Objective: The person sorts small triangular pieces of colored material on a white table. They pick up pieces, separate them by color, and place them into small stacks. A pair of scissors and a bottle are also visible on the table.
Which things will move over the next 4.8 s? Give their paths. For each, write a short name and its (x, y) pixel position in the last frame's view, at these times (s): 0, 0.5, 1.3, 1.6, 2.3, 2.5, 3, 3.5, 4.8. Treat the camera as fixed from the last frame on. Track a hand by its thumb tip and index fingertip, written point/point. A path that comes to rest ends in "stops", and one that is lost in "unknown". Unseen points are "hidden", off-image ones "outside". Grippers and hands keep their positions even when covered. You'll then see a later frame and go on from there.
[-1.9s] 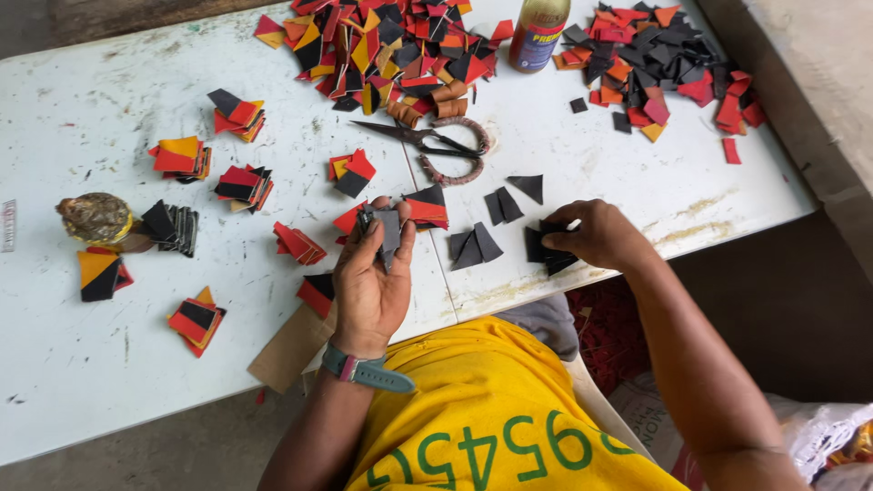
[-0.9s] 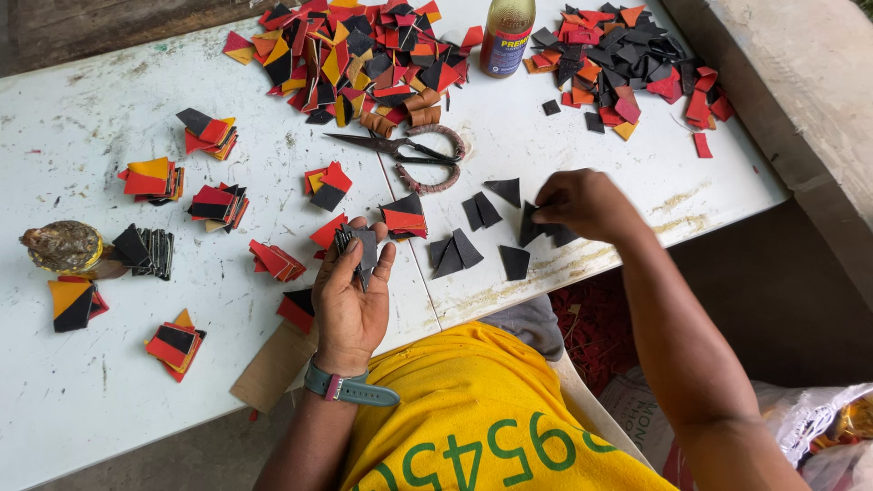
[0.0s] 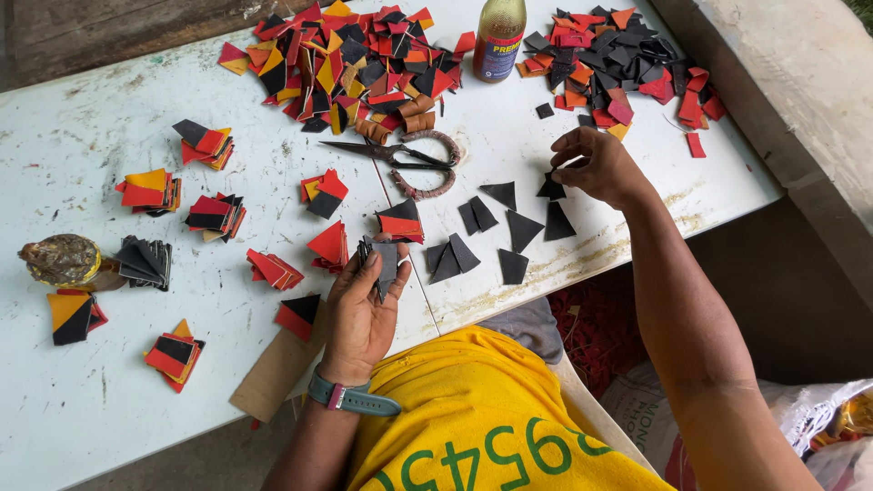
stack of black pieces: (379, 263) (388, 264) (386, 268) (373, 265) (311, 186) (286, 186) stops
thick stack of black pieces with pale edges: (145, 262) (145, 262) (145, 262) (145, 262) (145, 262) (145, 262) (133, 257) (127, 264) (142, 265)
small black triangular piece: (551, 187) (550, 184) (549, 205) stops
small black rectangular piece: hidden (549, 176) (560, 169) (552, 175) (532, 189) stops
left hand: (372, 259)/(382, 240) (382, 262)/(391, 242) (384, 264)/(389, 250) (363, 256)/(381, 238) (137, 276)/(84, 264) (138, 293)/(104, 273) (134, 289)/(119, 267) (138, 281)/(115, 271) (133, 273)/(107, 261)
right hand: (553, 177)/(554, 151) (554, 187)/(558, 165) (543, 154)/(550, 150) (506, 168)/(527, 150) (324, 198)/(322, 157) (291, 197)/(291, 166) (191, 253)/(133, 225) (105, 255)/(100, 229) (137, 255)/(115, 227)

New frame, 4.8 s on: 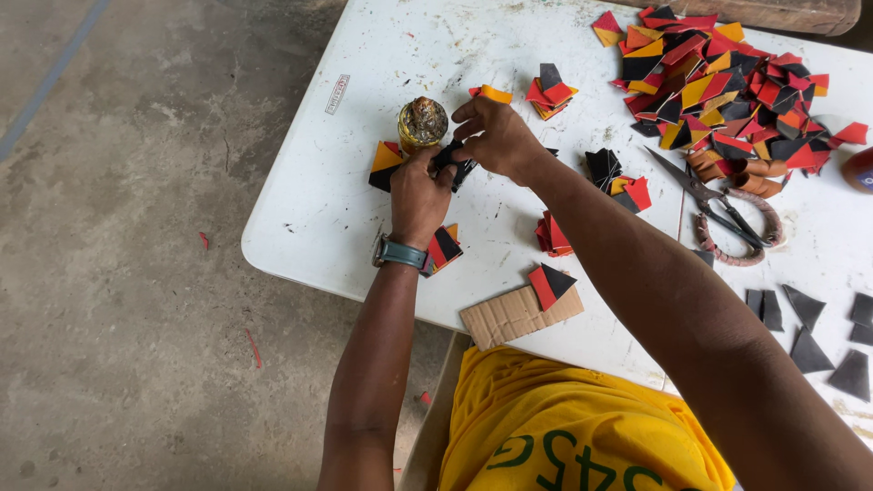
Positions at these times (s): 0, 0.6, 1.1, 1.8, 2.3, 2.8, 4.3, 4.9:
small bunch of black pieces: (696, 321) (696, 321) (696, 321) (696, 321) (696, 321) (696, 321) (739, 318) (737, 329)
left hand: (452, 168)/(439, 147) (463, 175)/(438, 156) (449, 174)/(436, 156) (438, 168)/(435, 150) (431, 172)/(431, 156) (446, 194)/(439, 183) (773, 329)/(757, 303) (776, 331)/(779, 299)
right hand: (463, 155)/(458, 124) (466, 172)/(461, 140) (479, 166)/(457, 141) (474, 168)/(447, 152) (503, 146)/(463, 110) (836, 202)/(836, 154) (784, 332)/(794, 303) (839, 351)/(841, 307)

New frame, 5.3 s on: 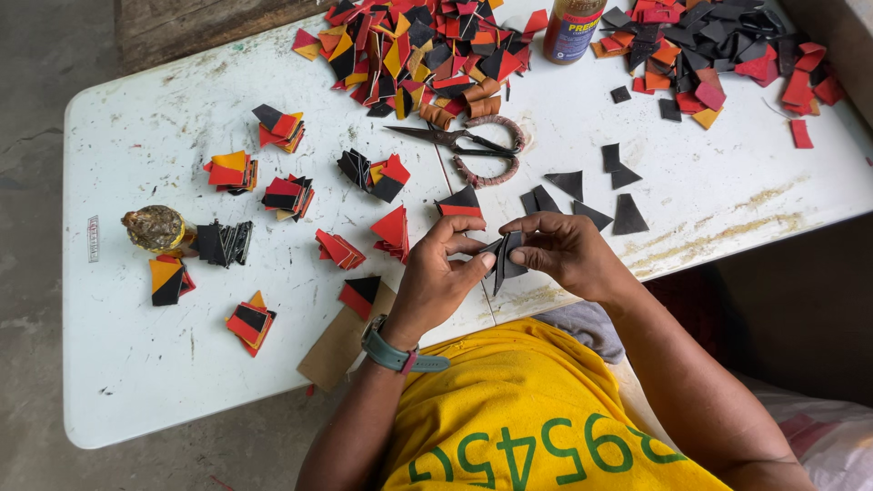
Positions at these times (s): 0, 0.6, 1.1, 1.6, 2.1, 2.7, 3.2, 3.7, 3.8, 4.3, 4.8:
stack of black pieces: (355, 168) (355, 168) (355, 168) (355, 168) (355, 168) (355, 168) (355, 168) (355, 168) (355, 168) (365, 182) (345, 170)
small bunch of black pieces: (505, 256) (506, 270) (497, 269) (542, 251) stops
left hand: (491, 259)/(483, 225) (456, 249)/(441, 222) (487, 268)/(475, 231) (418, 383)/(410, 359) (349, 360)/(340, 337) (318, 362)/(307, 337) (334, 342)/(325, 320) (273, 346)/(265, 331) (272, 344)/(263, 331) (279, 355)/(266, 337) (258, 361)/(240, 346)
right hand: (514, 260)/(504, 234) (515, 270)/(512, 250) (507, 274)/(497, 253) (546, 255)/(543, 229) (533, 249)/(528, 243) (554, 244)/(539, 237) (682, 195)/(674, 176) (468, 298)/(465, 290) (446, 274)/(442, 268) (343, 174)/(381, 165) (331, 165)/(359, 160)

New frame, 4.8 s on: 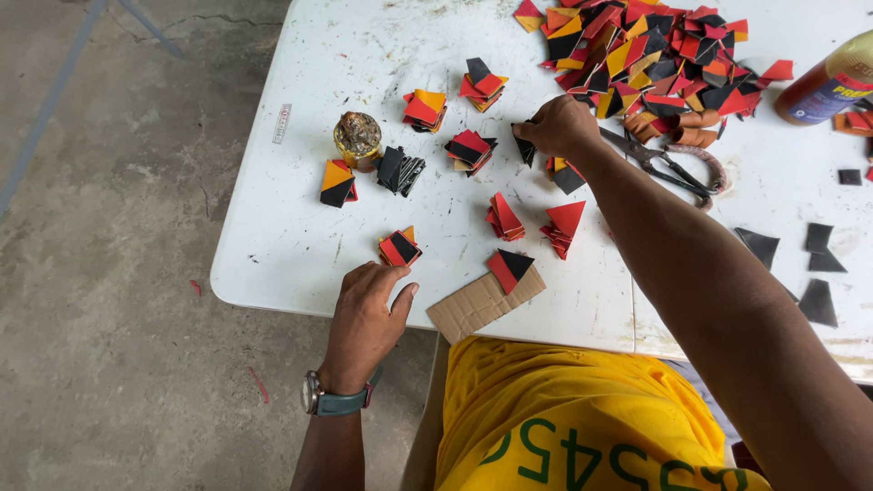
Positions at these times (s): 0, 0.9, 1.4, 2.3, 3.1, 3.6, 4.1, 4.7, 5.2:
stack of red pieces: (563, 226) (563, 226) (566, 221) (584, 206) (625, 239) (585, 257) (556, 260) (542, 253) (541, 237)
scissors with wrapped handles: (660, 162) (660, 162) (660, 162) (660, 162) (660, 162) (660, 162) (664, 153) (649, 114) (658, 105)
left hand: (417, 289)/(406, 269) (439, 275)/(433, 260) (501, 299)/(501, 285) (520, 280)/(506, 248) (636, 241)/(630, 198) (576, 232)/(604, 221) (559, 257)/(566, 231) (533, 246)/(550, 226) (537, 230)/(552, 212)
right hand: (518, 132)/(542, 137) (593, 203)/(588, 189) (568, 230)/(558, 203) (601, 196)/(583, 190) (666, 228)/(641, 223) outside (687, 217)/(698, 168) (675, 166)/(678, 143) (761, 180)/(783, 144)

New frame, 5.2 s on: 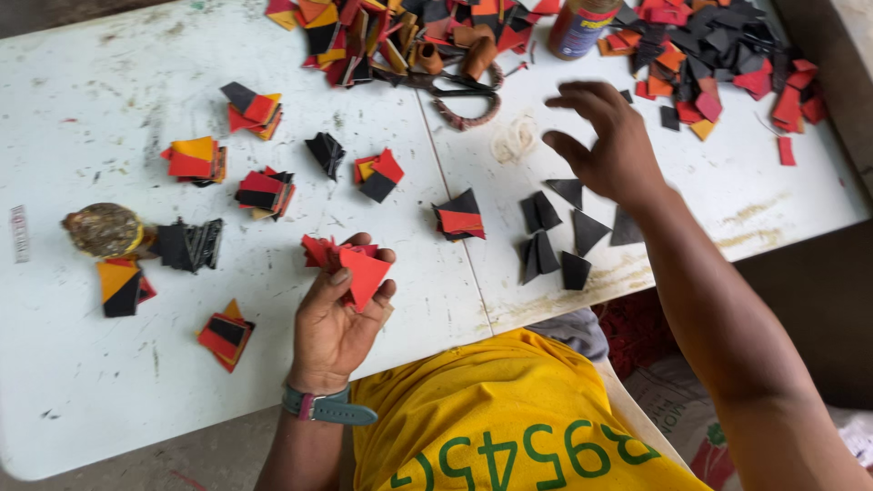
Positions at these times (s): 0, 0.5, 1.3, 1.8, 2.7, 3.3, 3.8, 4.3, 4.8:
stack of red pieces: (359, 274) (396, 281) (340, 290) (335, 290) (423, 249) (420, 249) (395, 254) (382, 229) (420, 232)
stack of red-and-black pieces: (460, 215) (460, 215) (456, 219) (437, 180) (430, 163) stops
red triangular piece: hidden hidden hidden hidden (455, 243) (451, 260) (442, 244) stops
left hand: (346, 273)/(361, 244) (387, 278)/(399, 252) (327, 289)/(329, 254) (319, 298)/(324, 259) (433, 256)/(435, 217) (429, 257)/(434, 216) (402, 262)/(399, 221) (382, 235)/(383, 204) (426, 239)/(425, 204)
right hand: (548, 144)/(553, 105) (540, 269)/(550, 210) (471, 259)/(462, 203) (451, 206)/(441, 172) (453, 264)/(463, 236) (456, 271)/(445, 232) (439, 242)/(434, 209) (478, 197)/(474, 187) (443, 248)/(436, 220)

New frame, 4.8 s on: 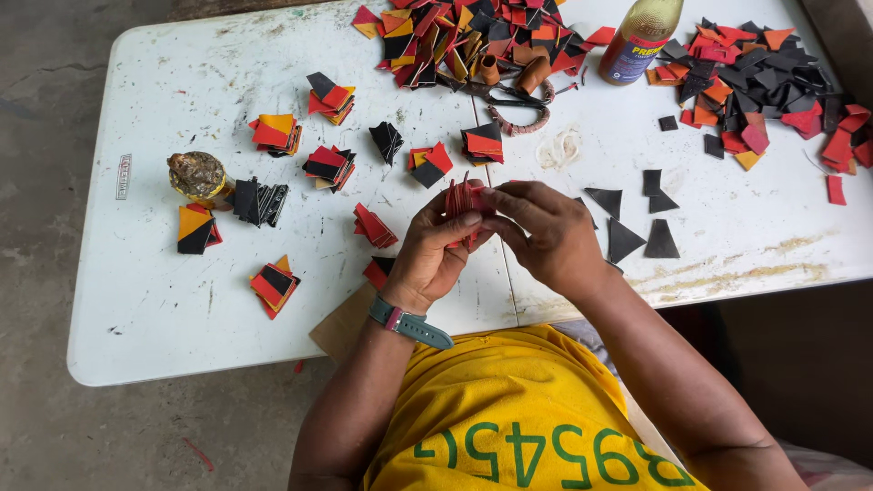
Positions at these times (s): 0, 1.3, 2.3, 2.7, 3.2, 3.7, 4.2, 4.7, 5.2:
stack of red pieces: (467, 207) (470, 225) (467, 227) (475, 232) (456, 221) (454, 221) (434, 221) (467, 228) (444, 235)
small red rectangular piece: hidden (495, 224) (516, 193) stops
red pointed piece: hidden hidden hidden hidden hidden hidden (543, 201) (544, 183) (544, 183)
left hand: (470, 217)/(473, 188) (484, 242)/(477, 206) (477, 239)/(479, 214) (468, 225)/(487, 216) (455, 211)/(462, 203) (464, 223)/(459, 213) (443, 213)/(446, 205) (464, 215)/(483, 206) (447, 229)/(454, 223)
right hand: (484, 222)/(483, 193) (495, 242)/(498, 216) (488, 245)/(489, 210) (493, 247)/(503, 233) (532, 235)/(520, 220) (521, 160)/(528, 137) (549, 187)/(556, 162) (486, 232)/(490, 212) (503, 248)/(510, 222)

